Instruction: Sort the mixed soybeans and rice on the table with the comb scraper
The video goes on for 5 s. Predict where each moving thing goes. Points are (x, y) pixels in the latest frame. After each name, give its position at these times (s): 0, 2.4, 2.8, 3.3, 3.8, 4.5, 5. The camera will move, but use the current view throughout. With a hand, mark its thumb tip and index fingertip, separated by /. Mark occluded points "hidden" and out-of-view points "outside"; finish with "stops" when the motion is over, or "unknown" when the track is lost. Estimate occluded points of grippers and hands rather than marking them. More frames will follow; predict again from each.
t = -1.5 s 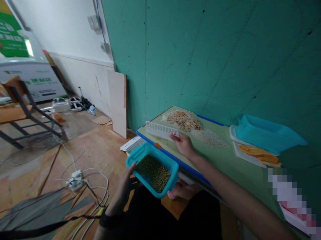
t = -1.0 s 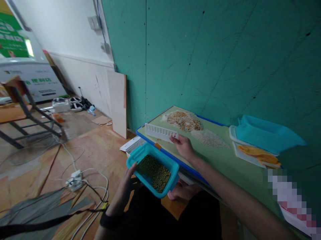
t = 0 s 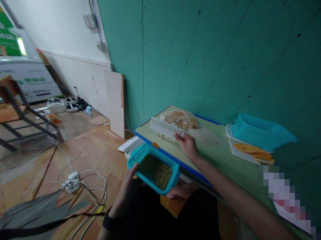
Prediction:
white slotted comb scraper: (167, 129) (207, 113) (202, 116) (197, 120) (195, 134) (192, 136) (191, 137)
teal plastic container holding beans: (154, 169) (165, 177) stops
left hand: (136, 163)/(137, 162) (149, 168)/(150, 160) (147, 162)/(149, 156) (149, 161)/(150, 156) (150, 166)/(151, 159) stops
right hand: (175, 134)/(173, 134) (214, 119)/(212, 119) (209, 120)/(208, 121) (205, 126)/(201, 127) (206, 138)/(202, 141) (203, 140)/(200, 142) (203, 140)/(198, 142)

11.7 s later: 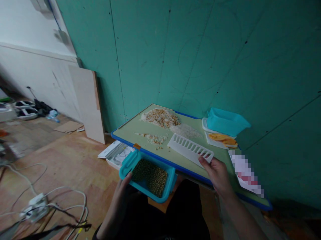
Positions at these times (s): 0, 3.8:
white slotted comb scraper: (190, 150) (176, 140)
right hand: (199, 156)/(196, 155) (183, 143)/(181, 143)

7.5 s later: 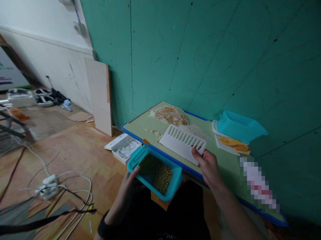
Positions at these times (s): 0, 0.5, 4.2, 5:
white slotted comb scraper: (183, 144) (180, 144) (181, 130) (180, 131)
right hand: (192, 148)/(189, 146) (190, 148)/(187, 147) (189, 133)/(190, 134) (189, 134)/(188, 135)

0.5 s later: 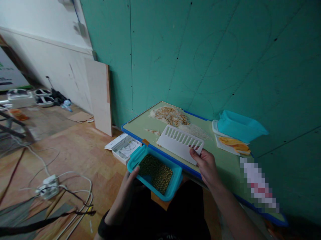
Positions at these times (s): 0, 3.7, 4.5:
white slotted comb scraper: (180, 144) (181, 130) (180, 131)
right hand: (190, 148)/(187, 147) (189, 133)/(190, 133) (189, 134)/(188, 135)

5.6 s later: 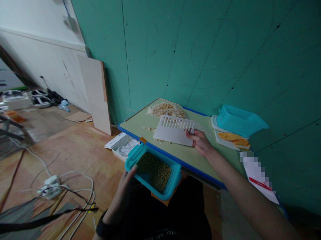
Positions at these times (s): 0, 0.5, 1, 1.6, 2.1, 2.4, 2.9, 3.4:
white slotted comb scraper: (174, 131) (173, 132) (173, 134) (176, 135) (178, 136) (180, 136) (192, 142) (191, 142)
right hand: (185, 132)/(185, 134) (184, 134)/(184, 135) (185, 135)/(184, 135) (188, 136)/(186, 136) (190, 139)/(188, 138) (192, 139)/(190, 138) (204, 146)/(202, 144) (203, 147)/(201, 145)

